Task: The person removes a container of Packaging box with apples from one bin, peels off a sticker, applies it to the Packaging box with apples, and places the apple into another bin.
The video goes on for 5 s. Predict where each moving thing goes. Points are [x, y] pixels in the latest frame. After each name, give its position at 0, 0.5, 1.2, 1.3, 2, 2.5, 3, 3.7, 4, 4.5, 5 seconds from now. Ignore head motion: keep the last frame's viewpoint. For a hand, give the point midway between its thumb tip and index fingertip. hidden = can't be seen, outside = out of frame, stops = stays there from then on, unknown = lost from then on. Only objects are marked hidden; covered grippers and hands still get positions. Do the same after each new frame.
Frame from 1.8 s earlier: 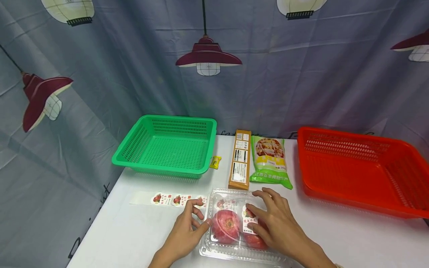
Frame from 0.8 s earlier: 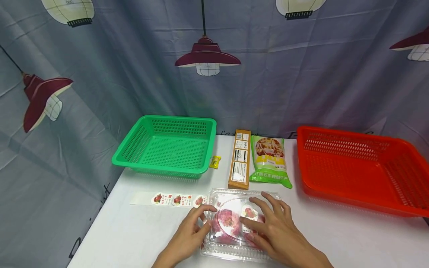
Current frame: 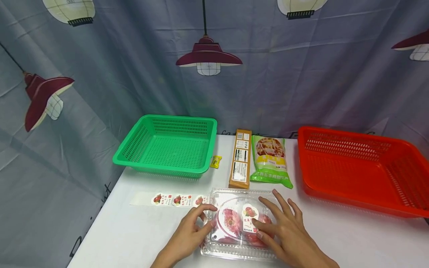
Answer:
clear plastic box of apples with a sticker: [247, 226] [247, 226] [247, 226] [247, 226] [249, 224] [250, 224] [250, 222] [255, 220] [260, 216] [268, 208] [276, 201]
left hand: [220, 217] [222, 220] [222, 218] [222, 218] [222, 219] [222, 219] [223, 217] [225, 215] [229, 210] [235, 201] [244, 194]
right hand: [258, 231] [250, 239] [266, 223] [274, 217] [302, 205] [318, 201] [329, 199] [339, 200] [341, 201] [343, 205] [344, 206]

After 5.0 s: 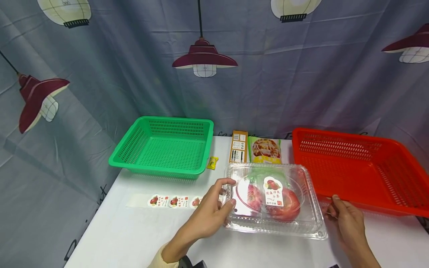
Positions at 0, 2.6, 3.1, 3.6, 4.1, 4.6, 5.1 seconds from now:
clear plastic box of apples with a sticker: [272, 199] [329, 176] [338, 175] [345, 174] [353, 175] [355, 173] [357, 171]
left hand: [240, 193] [290, 167] [301, 165] [308, 163] [317, 164] [320, 163] [324, 162]

